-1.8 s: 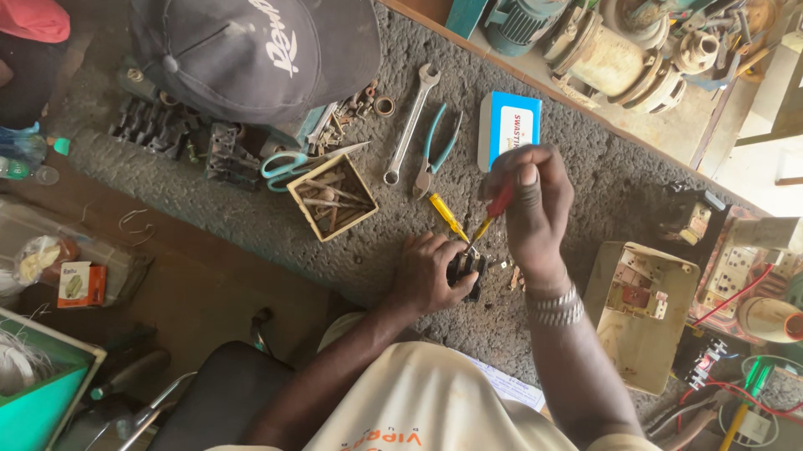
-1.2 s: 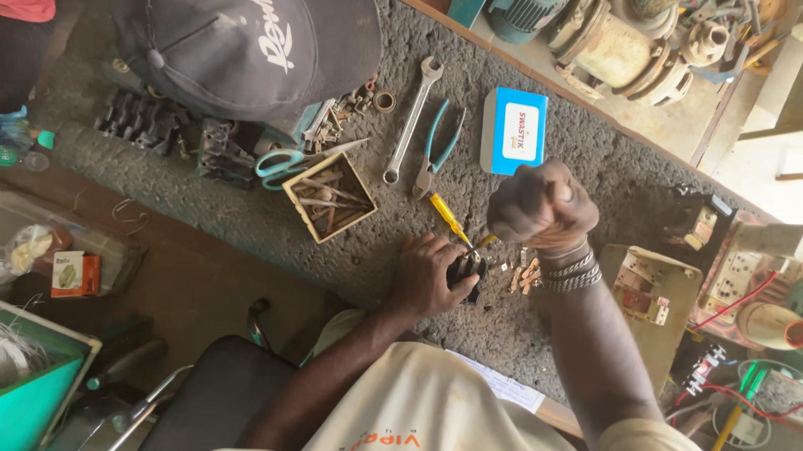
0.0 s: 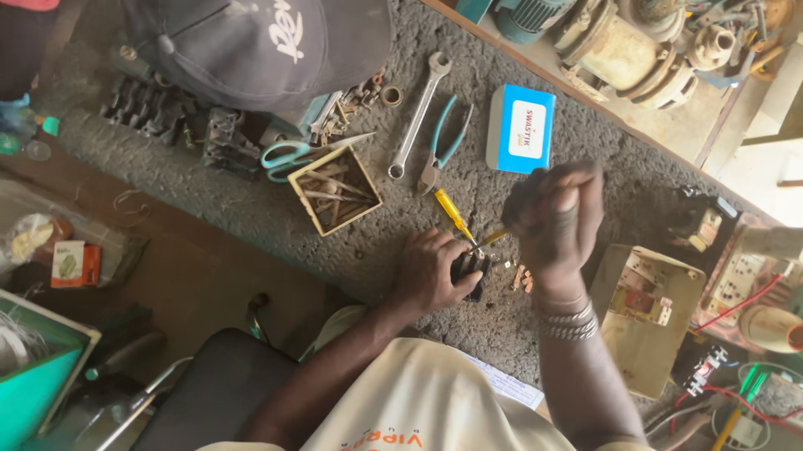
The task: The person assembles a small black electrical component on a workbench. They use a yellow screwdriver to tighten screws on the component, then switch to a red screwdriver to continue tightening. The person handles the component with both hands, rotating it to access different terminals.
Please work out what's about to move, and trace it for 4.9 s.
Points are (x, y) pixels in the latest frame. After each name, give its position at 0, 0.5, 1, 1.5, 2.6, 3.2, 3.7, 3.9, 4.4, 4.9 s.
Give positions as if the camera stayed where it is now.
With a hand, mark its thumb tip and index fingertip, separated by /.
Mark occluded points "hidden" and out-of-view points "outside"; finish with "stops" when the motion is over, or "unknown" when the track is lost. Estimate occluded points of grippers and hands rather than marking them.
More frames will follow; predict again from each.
red-handled screwdriver: (498, 233) (508, 230) (506, 230) (503, 234) (500, 211) (512, 196) (503, 204) (504, 215) (543, 193) (541, 198)
black electrical terminal block: (470, 271) (470, 272) (470, 270) (470, 274) (468, 273) (462, 266) (452, 263) (447, 258) (444, 250) (442, 249)
left hand: (478, 275)/(465, 248) (478, 275)/(467, 249) (477, 274)/(464, 247) (477, 280)/(466, 250) (474, 278)/(462, 250) (475, 273)/(461, 241) (456, 242)/(456, 237) (456, 237)/(448, 237) (455, 231)/(450, 226) (447, 220)/(454, 220)
right hand: (573, 195)/(549, 191) (575, 202)/(545, 206) (575, 197)/(551, 202) (566, 195)/(536, 199) (516, 188)/(513, 184) (503, 196)/(526, 147) (501, 201)/(514, 159) (510, 226)/(510, 197) (564, 185)/(581, 158) (565, 187)/(589, 167)

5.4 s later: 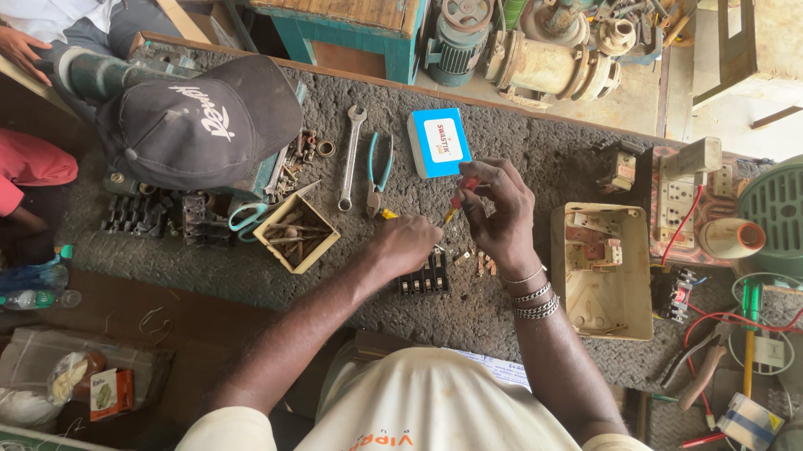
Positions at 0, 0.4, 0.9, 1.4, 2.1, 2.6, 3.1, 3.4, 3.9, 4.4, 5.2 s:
red-handled screwdriver: (458, 199) (459, 199) (477, 144) (466, 186) stops
black electrical terminal block: (423, 276) (422, 275) (423, 274) (422, 275) (421, 273) (421, 268) (418, 269) (419, 269) (413, 268) (407, 267) (407, 267)
left hand: (418, 240)/(417, 243) (417, 242)/(418, 245) (421, 245)/(418, 249) (415, 245)/(422, 245) (413, 230)/(422, 233) (412, 227)/(412, 234) (421, 240)/(424, 232) (423, 233)/(426, 233) (466, 275)/(473, 269) (561, 316)/(582, 297) (471, 314)/(470, 279)
right hand: (459, 186)/(463, 163) (457, 188)/(464, 165) (475, 159)/(480, 125) (446, 220)/(443, 199) (434, 303)/(446, 249) (431, 301)/(445, 242) (446, 306)/(470, 247) (440, 310)/(457, 261) (495, 278)/(478, 269) outside (610, 382)/(617, 362)

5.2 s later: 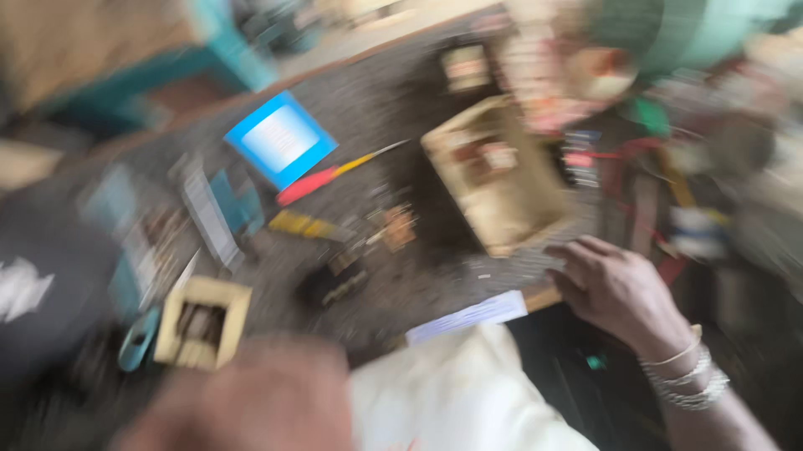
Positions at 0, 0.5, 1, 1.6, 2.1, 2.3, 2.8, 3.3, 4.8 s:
red-handled screwdriver: (336, 172) (336, 172) (336, 172) (336, 172) (336, 172) (336, 172) (336, 172) (336, 172) (351, 252)
black electrical terminal block: (334, 278) (354, 279) (376, 273) (363, 282) (354, 273) (342, 264) (324, 235) (316, 237) (286, 245)
left hand: (318, 375)/(298, 341) (347, 297)/(324, 279) (356, 280)/(352, 276) (347, 281)/(346, 277) (339, 279)/(339, 259) (341, 294)/(329, 254) (328, 264)/(316, 247) (308, 252)/(277, 233) (287, 251)/(275, 254)
right hand: (554, 275)/(552, 253) (350, 310)/(335, 262) (365, 293)/(360, 256) (363, 292)/(358, 251) (358, 289)/(354, 255) (356, 274)/(346, 239) (344, 275)/(338, 261) (337, 187)/(329, 164) (380, 268)/(358, 245)

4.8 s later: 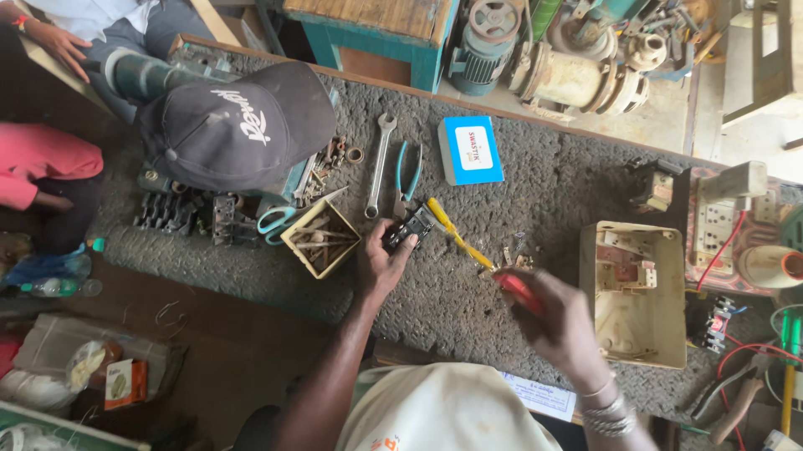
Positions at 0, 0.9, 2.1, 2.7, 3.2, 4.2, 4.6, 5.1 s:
red-handled screwdriver: (496, 271) (465, 289) (474, 287) (490, 288) (536, 213) stops
black electrical terminal block: (406, 229) (406, 231) (416, 238) (420, 244) (429, 249) (437, 255) (437, 255) (444, 270)
left hand: (415, 235)/(402, 230) (413, 241)/(398, 236) (411, 250)/(403, 251) (422, 254)/(411, 242) (438, 267)/(417, 225) (445, 289)/(449, 263) (402, 245)/(405, 238) (417, 255)/(410, 251)
right hand: (511, 299)/(509, 270) (480, 313)/(475, 286) (486, 304)/(474, 288) (500, 307)/(490, 286) (541, 242)/(539, 215) (446, 280)/(452, 266) (429, 299)/(451, 226) (440, 295)/(446, 231)

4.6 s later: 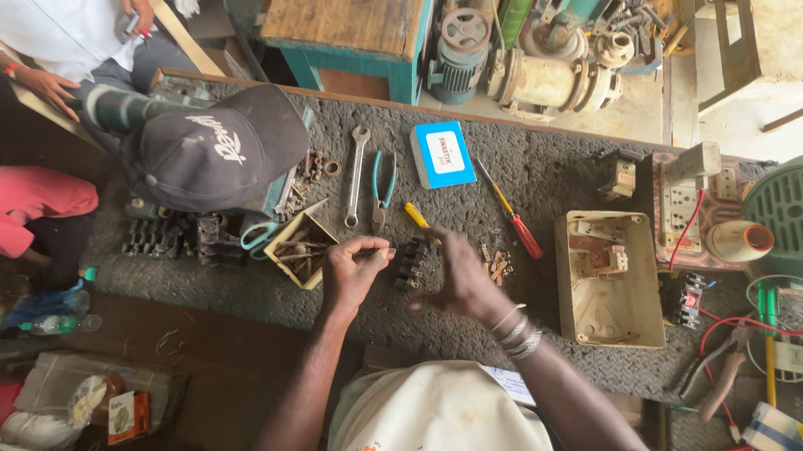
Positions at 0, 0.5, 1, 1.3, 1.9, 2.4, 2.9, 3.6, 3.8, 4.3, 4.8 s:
black electrical terminal block: (413, 262) (422, 272) (421, 275) (427, 275) (429, 277) (427, 281) (427, 272) (426, 273) (426, 273) (432, 271) (433, 271)
left hand: (385, 252)/(387, 244) (400, 260)/(393, 257) (394, 254)/(393, 246) (405, 264)/(402, 256) (414, 276)/(399, 241) (421, 281)/(402, 247) (417, 278)/(399, 257) stops
right hand: (413, 302)/(427, 228) (424, 297)/(422, 234) (423, 301)/(421, 247) (430, 299)/(429, 246) (430, 304)/(425, 253) (430, 305)/(420, 254) (493, 259)/(488, 253) (431, 277)/(430, 268) (428, 276)/(424, 266) (520, 239)/(543, 222) (543, 212)/(547, 193)

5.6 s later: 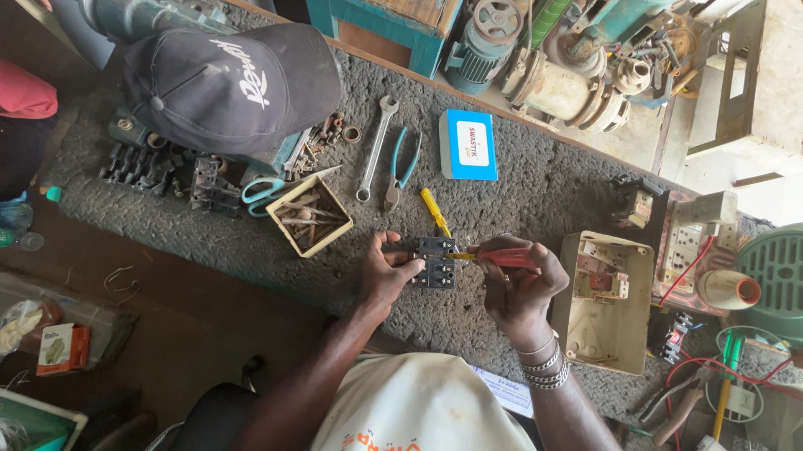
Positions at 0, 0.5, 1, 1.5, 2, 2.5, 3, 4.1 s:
red-handled screwdriver: (484, 257) (482, 259) (472, 266) (467, 265) (457, 248) (454, 256) (460, 251) (461, 252)
right hand: (486, 260)/(529, 246) (478, 257)/(536, 249) (469, 269)/(518, 262) (453, 279)/(504, 254) (461, 258)/(493, 230) (451, 269)/(490, 244) (455, 255)/(499, 229) (458, 249)/(500, 232)

